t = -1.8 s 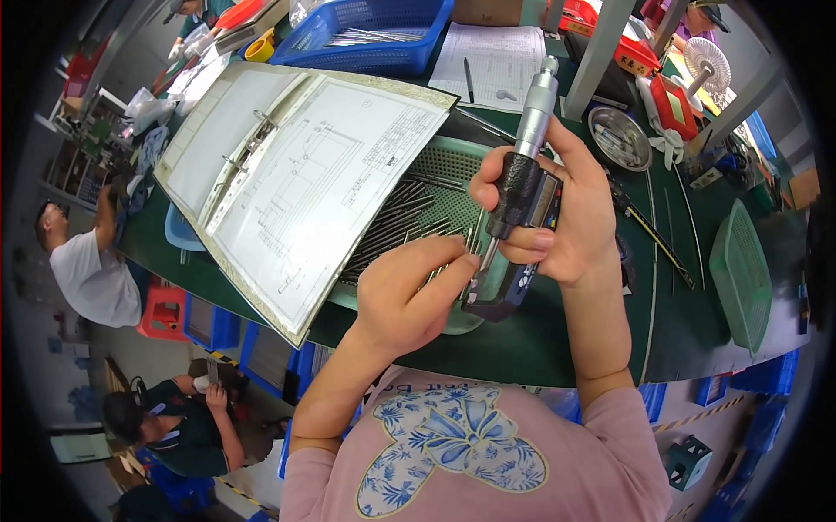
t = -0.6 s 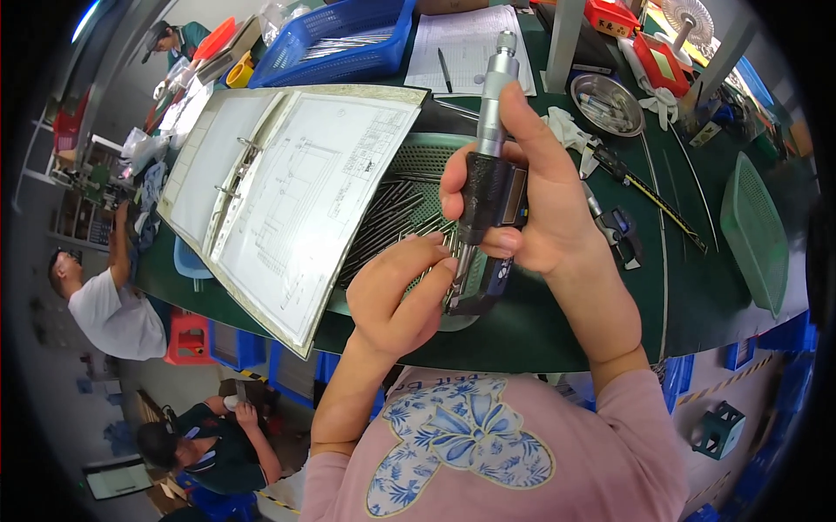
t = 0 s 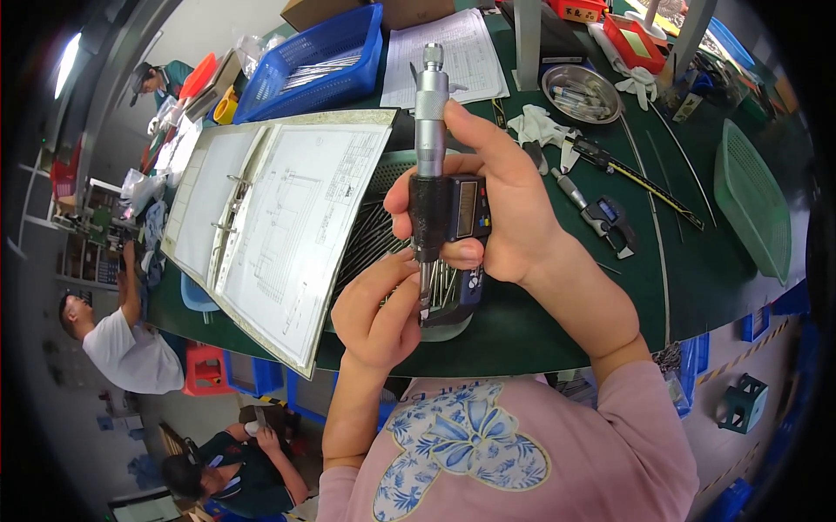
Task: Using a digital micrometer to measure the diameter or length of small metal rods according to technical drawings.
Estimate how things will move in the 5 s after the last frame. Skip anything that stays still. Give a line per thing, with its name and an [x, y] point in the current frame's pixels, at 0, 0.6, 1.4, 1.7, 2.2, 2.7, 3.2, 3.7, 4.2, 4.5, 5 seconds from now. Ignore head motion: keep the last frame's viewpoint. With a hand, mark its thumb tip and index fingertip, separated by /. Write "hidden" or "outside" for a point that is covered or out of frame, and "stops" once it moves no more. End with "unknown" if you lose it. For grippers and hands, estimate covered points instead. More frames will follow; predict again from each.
black digital micrometer: [438, 202] [463, 194] [457, 212] [455, 211] [439, 218] [428, 227] [512, 129] [520, 125] [523, 115] [479, 155] [449, 212]
small steel rod: [421, 290] [346, 273] [405, 274] [405, 274] [398, 281] [395, 288] hidden hidden hidden hidden hidden
left hand: [412, 286]/[413, 276] [340, 277]/[336, 266] [374, 258]/[388, 251] [374, 258]/[390, 249] [376, 259]/[389, 251] [369, 266]/[381, 259] [397, 247]/[391, 235] [451, 263]/[445, 255] [466, 233]/[464, 218] [432, 257]/[418, 228] [431, 313]/[424, 304]
right hand: [466, 99]/[398, 209] [499, 92]/[413, 186] [486, 107]/[408, 206] [495, 100]/[415, 210] [488, 97]/[393, 217] [459, 118]/[384, 229] [568, 52]/[464, 87] [559, 57]/[486, 75] [533, 63]/[469, 54] [508, 73]/[435, 134] [461, 116]/[402, 194]

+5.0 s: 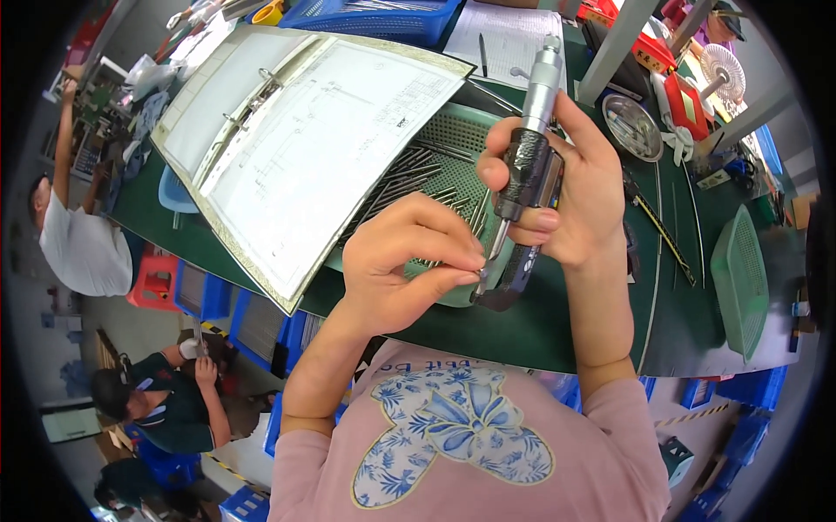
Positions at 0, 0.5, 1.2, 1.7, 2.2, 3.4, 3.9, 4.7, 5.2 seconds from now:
black digital micrometer: [526, 176] [516, 172] [513, 172] [510, 176] [512, 172] [525, 178] [527, 184] [507, 183] [623, 142]
small steel rod: [478, 273] [468, 264] [468, 264] [465, 266] [453, 262] [416, 227] [427, 234] [416, 243] hidden
left hand: [470, 272]/[472, 260] [462, 266]/[459, 253] [465, 266]/[463, 254] [463, 267]/[462, 259] [449, 261]/[452, 251] [390, 207]/[402, 196] [405, 212]/[417, 204] [392, 216]/[412, 210] [404, 220]/[416, 185]
right hand: [565, 97]/[494, 139] [547, 101]/[486, 138] [547, 101]/[488, 140] [555, 89]/[478, 151] [557, 87]/[473, 153] [569, 106]/[499, 152] [588, 104]/[494, 156] [566, 98]/[468, 161] [682, 107]/[610, 84]

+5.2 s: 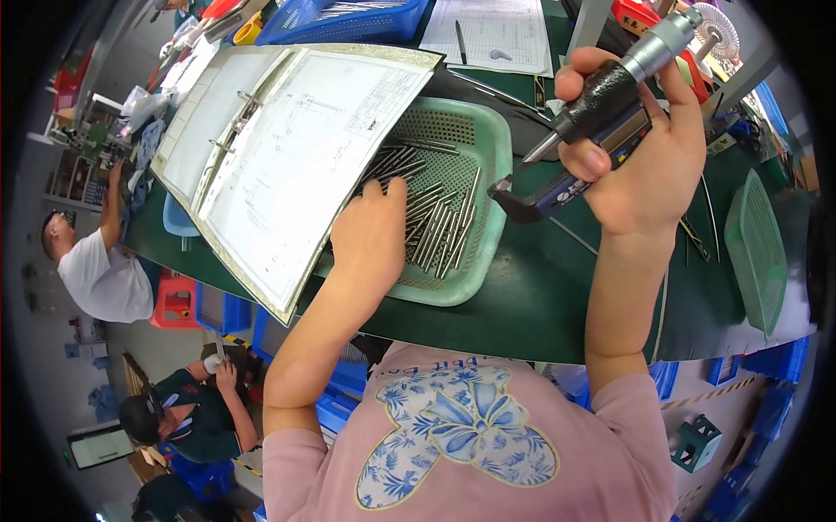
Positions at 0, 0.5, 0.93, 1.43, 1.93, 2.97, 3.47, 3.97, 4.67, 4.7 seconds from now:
black digital micrometer: [601, 115] [582, 124] [519, 152] [485, 173] [480, 176] [467, 178] [462, 177] [467, 178] [487, 173] [489, 173]
small steel rod: hidden hidden [413, 246] [453, 278] [446, 282] [440, 283] [431, 279] [422, 265] [395, 233] [397, 233]
left hand: [393, 223]/[401, 187] [448, 235]/[447, 215] [436, 242]/[447, 212] [438, 282]/[438, 277] [435, 283]/[433, 279] [425, 283]/[429, 282] [427, 277]/[422, 269] [411, 255]/[422, 240] [370, 219]/[389, 210] [372, 219]/[391, 211]
right hand: [664, 65]/[573, 52] [641, 64]/[556, 75] [551, 68]/[479, 111] [508, 86]/[443, 153] [499, 86]/[436, 152] [505, 67]/[430, 167] [497, 70]/[419, 166] [502, 68]/[425, 166] [526, 85]/[448, 154] [529, 85]/[450, 152]

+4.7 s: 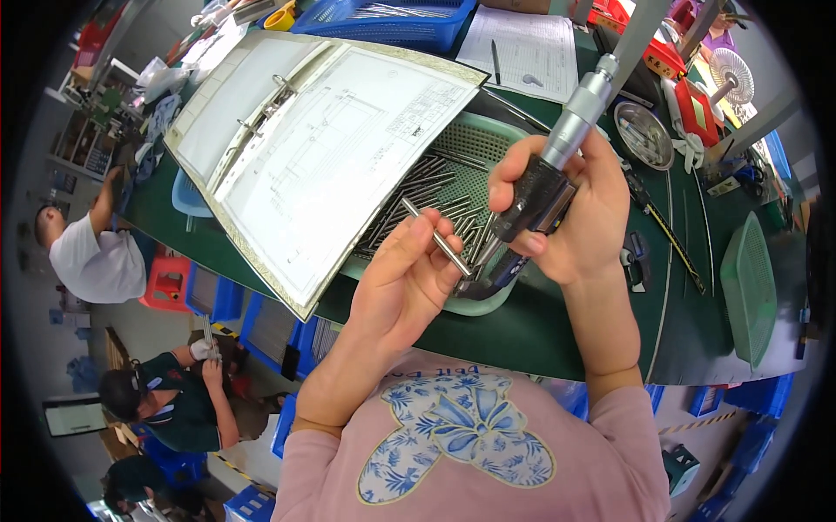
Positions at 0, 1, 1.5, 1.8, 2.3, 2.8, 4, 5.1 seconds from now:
black digital micrometer: [538, 192] [537, 205] [522, 199] [517, 200] [525, 200] [549, 181] [566, 175] [569, 171]
small steel rod: [436, 236] [453, 251] [441, 249] [438, 249] [450, 251] [453, 227] [470, 224] [475, 217]
left hand: [413, 220]/[432, 215] [440, 226]/[459, 239] [427, 227]/[443, 231] [422, 226]/[443, 231] [432, 226]/[448, 232] [444, 213]/[455, 216] [467, 234]/[459, 223] [472, 229]/[464, 220]
right hand: [580, 119]/[510, 168] [608, 118]/[509, 185] [584, 113]/[489, 175] [583, 113]/[482, 176] [581, 115]/[495, 179] [589, 118]/[529, 150] [614, 137]/[555, 150] [618, 132]/[557, 145]

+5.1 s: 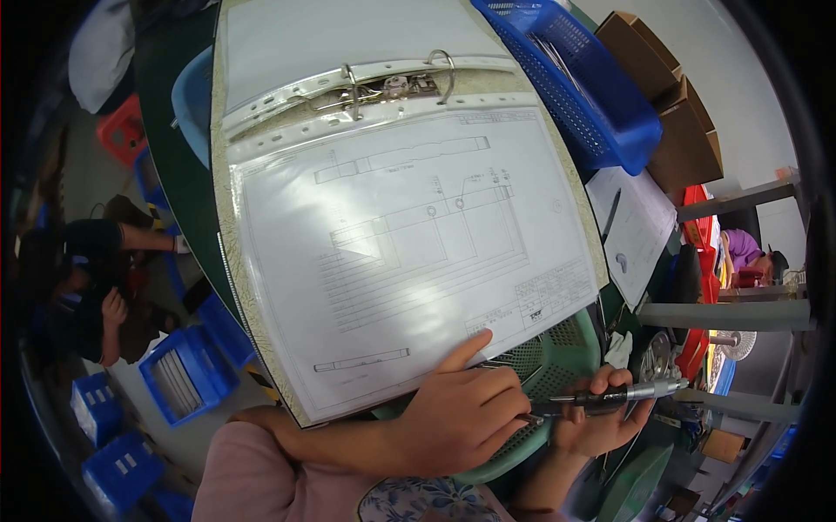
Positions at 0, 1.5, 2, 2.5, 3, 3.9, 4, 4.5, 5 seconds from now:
black digital micrometer: [604, 398] [620, 389] [614, 388] [663, 428] [576, 417] hidden hidden hidden hidden
small steel rod: [529, 418] [541, 416] [538, 415] [539, 402] [530, 406] [511, 414] [513, 416] [542, 420] [552, 402]
left hand: [517, 421]/[520, 416] [531, 417]/[530, 408] [524, 418]/[527, 411] [534, 406]/[534, 401] [537, 405]/[537, 396] [519, 405]/[526, 396] [520, 406]/[524, 394] [546, 438]/[545, 417] [549, 425]/[549, 405]
right hand: [655, 398]/[616, 379] [660, 393]/[628, 365] [659, 391]/[622, 365] [689, 441]/[695, 399] [597, 390]/[591, 379] [566, 389]/[583, 382] [550, 424]/[570, 418] [542, 446]/[552, 458] [604, 444]/[602, 449]

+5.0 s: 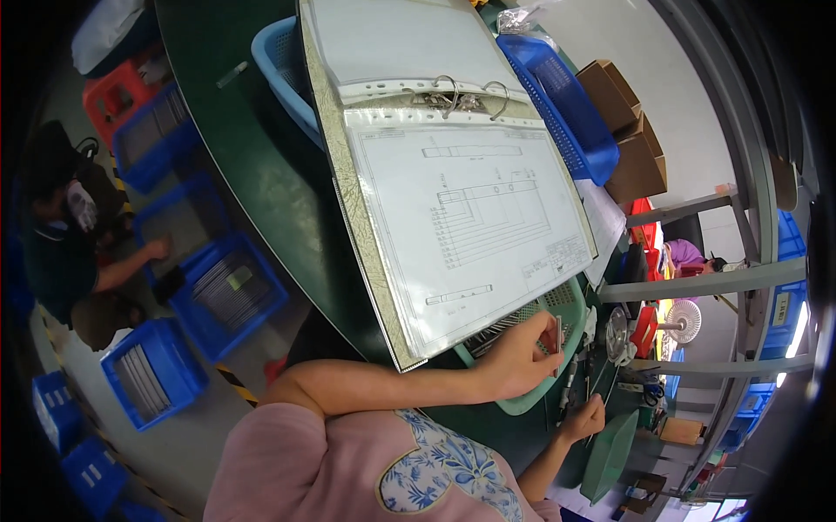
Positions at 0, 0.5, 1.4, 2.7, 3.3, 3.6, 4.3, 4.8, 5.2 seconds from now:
grey digital micrometer: [570, 385] [574, 387] [584, 390] [633, 387] stops
small steel rod: [559, 339] [551, 348] [537, 343] [564, 361] [566, 368] [568, 369] [559, 363] stops
left hand: [560, 357]/[557, 342] [552, 366]/[549, 350] [541, 352]/[541, 333] [569, 371]/[566, 345] [570, 377]/[568, 352] [573, 377]/[569, 353] [563, 373]/[560, 345] [563, 370]/[559, 342] [561, 376]/[561, 349]
right hand: [586, 396]/[585, 402] [563, 417]/[571, 410] [596, 380]/[583, 379] [649, 351]/[621, 361] stops

